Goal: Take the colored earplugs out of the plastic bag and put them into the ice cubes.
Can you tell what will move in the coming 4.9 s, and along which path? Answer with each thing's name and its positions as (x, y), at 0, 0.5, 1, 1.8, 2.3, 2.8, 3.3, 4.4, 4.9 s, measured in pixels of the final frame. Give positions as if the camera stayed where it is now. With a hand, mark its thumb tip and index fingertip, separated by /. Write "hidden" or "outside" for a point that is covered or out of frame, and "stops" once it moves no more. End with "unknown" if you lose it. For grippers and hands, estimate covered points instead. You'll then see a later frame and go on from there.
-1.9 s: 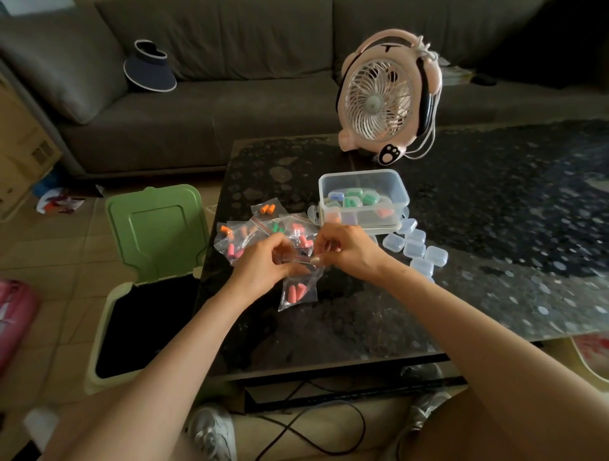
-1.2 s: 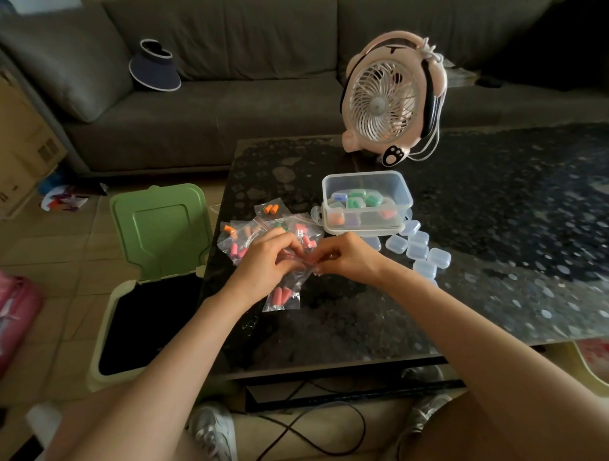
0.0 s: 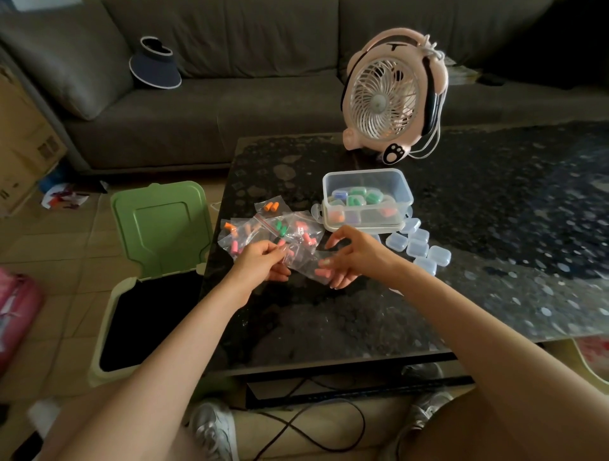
small clear zip bag: (308, 262) (308, 278) (309, 274) (321, 264) (326, 238) (342, 252) stops
pair of coral pink earplugs: (324, 273) (320, 271) (305, 277) (310, 286) stops
small translucent cube case: (375, 238) (375, 238) (375, 238) (375, 238) (375, 238) (375, 238) (369, 241) (321, 241) (315, 248)
left hand: (287, 247)/(288, 256) (290, 266)/(294, 277) (295, 271)/(294, 281) (283, 276)/(288, 271) (310, 286)/(302, 268) (311, 270)/(306, 256) (309, 266)/(305, 257) (323, 269)/(309, 236) (329, 261)/(312, 239)
right hand: (323, 266)/(326, 248) (335, 267)/(334, 264) (325, 260)/(331, 255) (328, 236)/(334, 235) (344, 225)/(343, 220) (375, 238)/(365, 229) (371, 244)/(371, 228) (324, 243)/(324, 237) (315, 248)/(315, 248)

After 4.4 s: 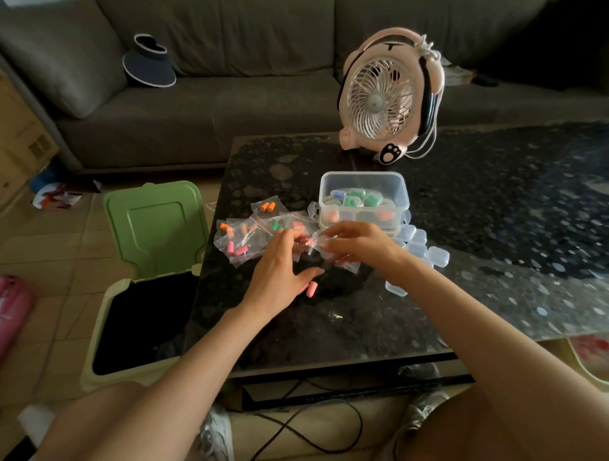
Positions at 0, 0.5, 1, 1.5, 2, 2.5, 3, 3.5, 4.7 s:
pair of coral pink earplugs: (310, 289) (310, 289) (310, 289) (310, 289) (305, 288) (303, 281) (293, 262) (292, 251) (322, 227)
small translucent cube case: (319, 242) (313, 250) (313, 255) (310, 260) (267, 252) (269, 269) (282, 262) (282, 255) (322, 227)
left hand: (321, 270)/(306, 237) (326, 262)/(309, 240) (322, 268)/(311, 247) (319, 272)/(305, 255) (280, 266)/(265, 247) (277, 283)/(264, 263) (292, 277)/(280, 254) (297, 263)/(293, 244) (305, 250)/(292, 229)
right hand: (322, 244)/(322, 238) (312, 249)/(313, 249) (307, 251)/(314, 250) (318, 254)/(317, 240) (316, 288)/(297, 282) (299, 285)/(301, 277) (290, 268)/(293, 256) (290, 258)/(301, 247) (318, 228)/(335, 215)

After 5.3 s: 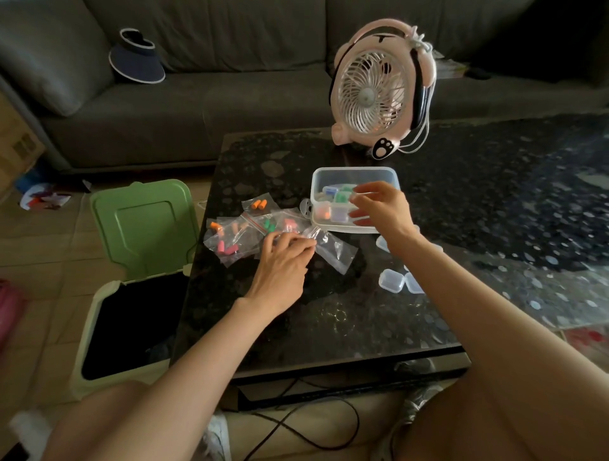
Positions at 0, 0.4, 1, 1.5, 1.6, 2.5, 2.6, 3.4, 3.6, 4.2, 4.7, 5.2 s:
small clear zip bag: (334, 251) (219, 241) hidden hidden hidden hidden hidden hidden hidden hidden hidden hidden
small clear zip bag: (294, 236) (294, 236) (294, 236) (283, 230) (265, 228) (287, 270) (286, 269) (294, 278) (298, 273) (293, 278) (286, 281) (300, 284)
pair of coral pink earplugs: (296, 238) (296, 238) hidden hidden hidden (292, 281) (291, 279) (292, 292) (294, 285) (294, 291) (284, 294) (308, 295)
left hand: (306, 265)/(315, 241) (190, 247)/(205, 248) (155, 322)/(164, 324) (225, 226)/(234, 237) (232, 212)/(253, 234) (301, 245)/(293, 251) (302, 246)/(290, 251) (312, 251)/(304, 239) (297, 245)/(301, 236) (302, 253)/(294, 241) (296, 249)/(296, 250) (291, 254)/(287, 255)
right hand: (353, 198)/(356, 194) (306, 248)/(303, 247) (298, 264)/(292, 238) (295, 246)/(274, 224) (298, 249)/(266, 230) (304, 252)/(302, 233) (306, 252)/(305, 235) (313, 253)/(314, 248) (317, 250)/(319, 247) (312, 246)/(316, 248) (315, 258)/(303, 263) (315, 263)/(309, 258)

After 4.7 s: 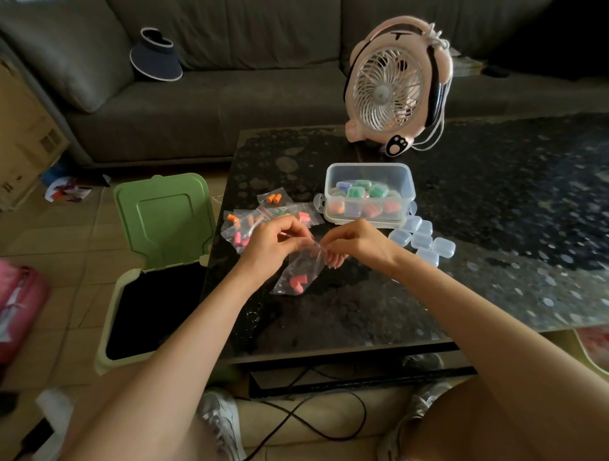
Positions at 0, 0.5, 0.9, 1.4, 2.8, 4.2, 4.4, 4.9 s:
small clear zip bag: (301, 271) (314, 274) (302, 256) (300, 261) (320, 246) (331, 226) (324, 227) (324, 227)
pair of coral pink earplugs: (298, 283) (321, 285) (320, 265) (312, 257) (310, 268) (308, 266) (313, 271) (316, 277)
left hand: (311, 240)/(311, 241) (306, 245)/(302, 245) (281, 233)/(287, 243) (286, 251)/(286, 260) (286, 253)/(285, 266) (320, 282)/(307, 260) (318, 282)/(307, 265) (324, 284)/(312, 257)
right hand: (329, 249)/(317, 254) (329, 254)/(323, 250) (315, 257)/(319, 231) (323, 257)/(322, 249) (335, 220)/(338, 222) (357, 227)/(355, 226) (368, 247)/(370, 236) (383, 284)/(385, 259)

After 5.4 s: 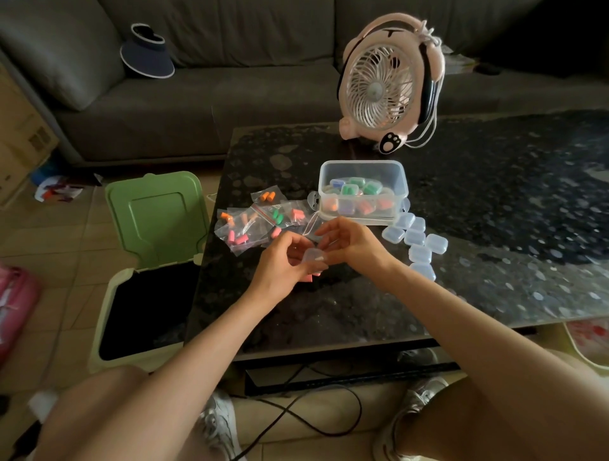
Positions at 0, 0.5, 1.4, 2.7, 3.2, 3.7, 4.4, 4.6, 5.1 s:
small clear zip bag: (313, 225) (313, 225) (313, 225) (313, 225) (313, 225) (313, 225) (313, 225) (313, 225) (286, 225)
pair of coral pink earplugs: (310, 277) (310, 277) (310, 277) (303, 262) (303, 255) (299, 254) (376, 179) hidden hidden
small translucent cube case: (313, 259) (310, 248) (307, 247) (292, 256) (296, 253) (300, 253) (376, 180) (368, 186) (368, 188)
left hand: (326, 261)/(312, 246) (324, 265)/(308, 239) (320, 260)/(302, 236) (302, 271)/(289, 245) (303, 265)/(288, 243) (313, 262)/(303, 240) (319, 226)/(297, 209) (318, 228)/(300, 221) (265, 219)/(261, 220)
right hand: (319, 264)/(318, 237) (312, 257)/(315, 235) (311, 242)/(308, 239) (304, 266)/(306, 258) (303, 258)/(307, 245) (299, 244)/(305, 240) (373, 183)/(385, 174) (363, 183)/(374, 169) (346, 205)/(342, 200)

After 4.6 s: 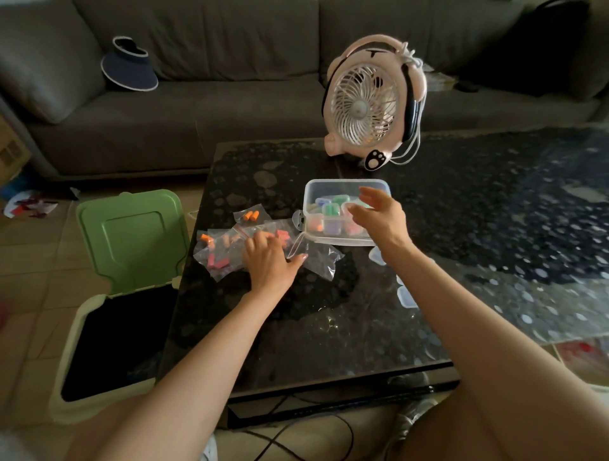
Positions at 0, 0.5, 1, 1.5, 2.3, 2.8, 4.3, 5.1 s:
small clear zip bag: (317, 257) (264, 266) (106, 305) hidden hidden hidden hidden hidden
zip bag of hot pink earplugs: (221, 260) (221, 260) (221, 260) (221, 260) (274, 270) (287, 300) (294, 319) (288, 315)
left hand: (303, 250)/(284, 242) (246, 243)/(242, 244) (113, 277)/(101, 286) (188, 256)/(172, 242) (261, 272)/(273, 267) (284, 271)/(289, 270) (283, 288)/(281, 289) (280, 287)/(279, 287)
right hand: (348, 205)/(359, 190) (331, 227)/(327, 222) (309, 246)/(304, 240) (311, 248)/(308, 243) (294, 261)/(294, 241) (299, 275)/(301, 272) (300, 291)/(292, 287) (298, 290)/(301, 284)

